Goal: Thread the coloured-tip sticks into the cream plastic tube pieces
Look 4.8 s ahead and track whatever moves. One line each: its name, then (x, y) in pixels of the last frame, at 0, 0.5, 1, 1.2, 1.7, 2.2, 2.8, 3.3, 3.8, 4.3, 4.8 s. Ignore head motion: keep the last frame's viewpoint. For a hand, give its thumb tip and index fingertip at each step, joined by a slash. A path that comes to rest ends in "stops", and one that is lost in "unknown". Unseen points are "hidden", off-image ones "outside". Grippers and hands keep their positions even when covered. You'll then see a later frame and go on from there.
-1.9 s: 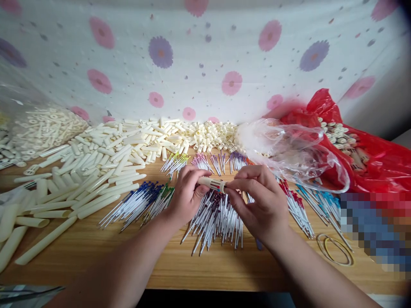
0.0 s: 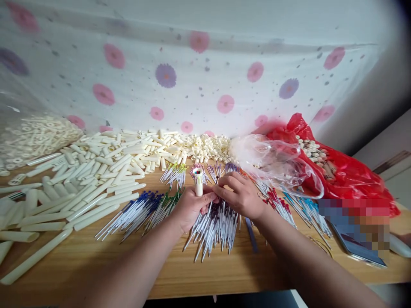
cream slotted plastic tube: (198, 183) (201, 185) (202, 195) (203, 196) (212, 187) (211, 186) (209, 184) (209, 183) (206, 180) (203, 178) (161, 163)
black-tipped white stick: (211, 201) (214, 196) (240, 195) (226, 198) (220, 184) hidden hidden hidden hidden hidden hidden
left hand: (219, 194)/(216, 195) (217, 193)/(217, 195) (213, 188)/(213, 189) (214, 187)/(213, 189) (207, 189)/(212, 184) (209, 190)/(206, 182) (208, 186)/(206, 181) (205, 185)/(204, 181) (201, 183)/(200, 177) (200, 180)/(198, 176) (173, 163)/(169, 168)
right hand: (219, 193)/(212, 190) (221, 185)/(217, 182) (266, 212)/(264, 201) (244, 217)/(240, 208) (233, 188)/(226, 184) (226, 187)/(227, 190) (226, 184)/(223, 187) (223, 181)/(223, 185) (226, 181)/(222, 180) (228, 181)/(221, 178) (185, 193)/(181, 196)

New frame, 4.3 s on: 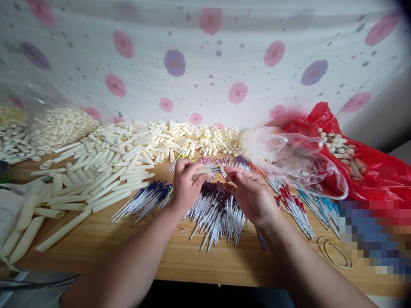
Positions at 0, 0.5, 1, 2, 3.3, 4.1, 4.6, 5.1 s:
cream slotted plastic tube: (211, 170) (169, 153) (177, 153) (199, 171) (209, 185) (214, 176) (215, 176) (232, 192)
green-tipped white stick: hidden hidden (178, 192) (207, 194) (242, 194) (222, 177) hidden hidden
left hand: (207, 173)/(206, 168) (180, 154)/(176, 159) (186, 160)/(183, 164) (216, 184)/(214, 192) (219, 185)/(212, 188) (210, 180)/(212, 171) (212, 179)/(211, 172) (221, 197)/(222, 204)
right hand: (237, 174)/(229, 171) (192, 185)/(188, 188) (195, 178)/(195, 182) (222, 183)/(217, 180) (251, 203)/(251, 214) (232, 182)/(226, 180) (233, 180)/(228, 180) (210, 173)/(207, 173)

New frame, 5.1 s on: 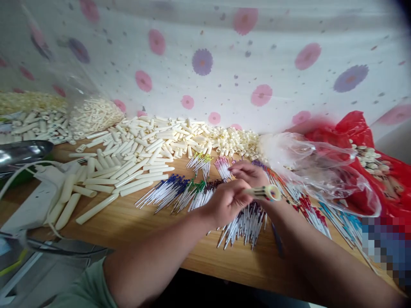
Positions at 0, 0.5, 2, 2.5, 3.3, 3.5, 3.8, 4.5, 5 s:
cream slotted plastic tube: (262, 192) (247, 183) (212, 164) (226, 176) (231, 179) (242, 179) (242, 176) (231, 166) (233, 183)
blue-tipped white stick: hidden hidden (244, 169) (282, 193) (259, 184) (252, 181) hidden hidden hidden
left hand: (252, 195)/(247, 203) (238, 191)/(238, 198) (232, 168)/(229, 173) (235, 176)/(232, 179) (237, 177)/(232, 178) (242, 185)/(239, 174) (239, 181)/(236, 174) (230, 169)/(229, 178) (242, 189)/(228, 191)
right hand: (233, 171)/(230, 171) (187, 178)/(186, 184) (258, 174)/(256, 172) (299, 209)/(308, 207) (268, 195)/(265, 191) (260, 186)/(261, 186) (260, 181)/(258, 181) (283, 181)/(277, 182) (339, 234)/(329, 233)

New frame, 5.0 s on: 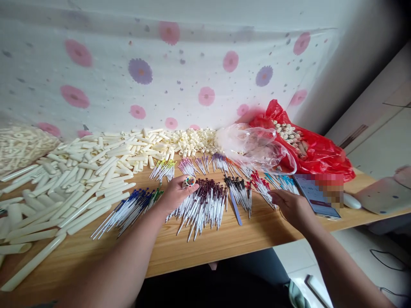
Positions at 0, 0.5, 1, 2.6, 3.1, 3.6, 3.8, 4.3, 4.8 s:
cream slotted plastic tube: (189, 182) (184, 183) (188, 172) (196, 175) (192, 172) (185, 169) (180, 176) stops
small cream plastic cap: hidden hidden hidden hidden hidden hidden (250, 138) (226, 153) (192, 173)
left hand: (197, 185)/(187, 191) (196, 185)/(189, 191) (189, 179)/(189, 181) (193, 176)/(195, 182) (188, 174)/(191, 182) (187, 174)/(189, 178) (190, 177)/(188, 184) (196, 180)/(190, 186) (195, 179)/(195, 183)
right hand: (273, 195)/(269, 196) (240, 206)/(237, 207) (250, 182)/(245, 184) (254, 133)/(252, 133) unknown

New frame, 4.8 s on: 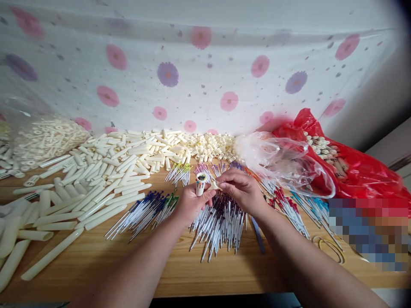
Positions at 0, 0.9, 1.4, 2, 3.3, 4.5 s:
left hand: (217, 191)/(215, 193) (217, 189)/(215, 193) (216, 187)/(214, 194) (217, 189)/(215, 197) (216, 190)/(213, 200) (212, 188)/(207, 199)
right hand: (220, 185)/(217, 185) (221, 186)/(224, 191) (221, 184)/(223, 188) (219, 183)/(225, 192) (218, 182)/(224, 192) (218, 185)/(221, 195)

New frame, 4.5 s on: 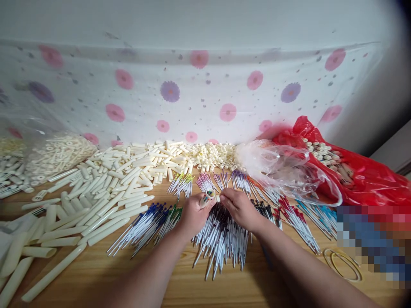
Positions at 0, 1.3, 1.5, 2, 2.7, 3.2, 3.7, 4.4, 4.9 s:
cream slotted plastic tube: (207, 199) (207, 199) (206, 202) (209, 209) (218, 205) (218, 201) (213, 202) (319, 134) hidden
small cream plastic cap: (218, 198) (223, 196) (235, 198) (219, 209) (224, 198) (223, 192) (217, 192) hidden hidden
left hand: (214, 200)/(210, 211) (215, 202)/(214, 205) (210, 201)/(214, 203) (210, 206)/(216, 210) (229, 208)/(226, 207) (234, 210)/(227, 213) (229, 210)/(218, 216) (221, 195)/(215, 199) (216, 197)/(215, 202)
right hand: (221, 197)/(224, 206) (230, 193)/(227, 195) (245, 199)/(242, 199) (225, 217)/(224, 212) (228, 195)/(229, 197) (219, 203)/(223, 192) (222, 199)/(217, 189) (333, 130)/(333, 131) unknown

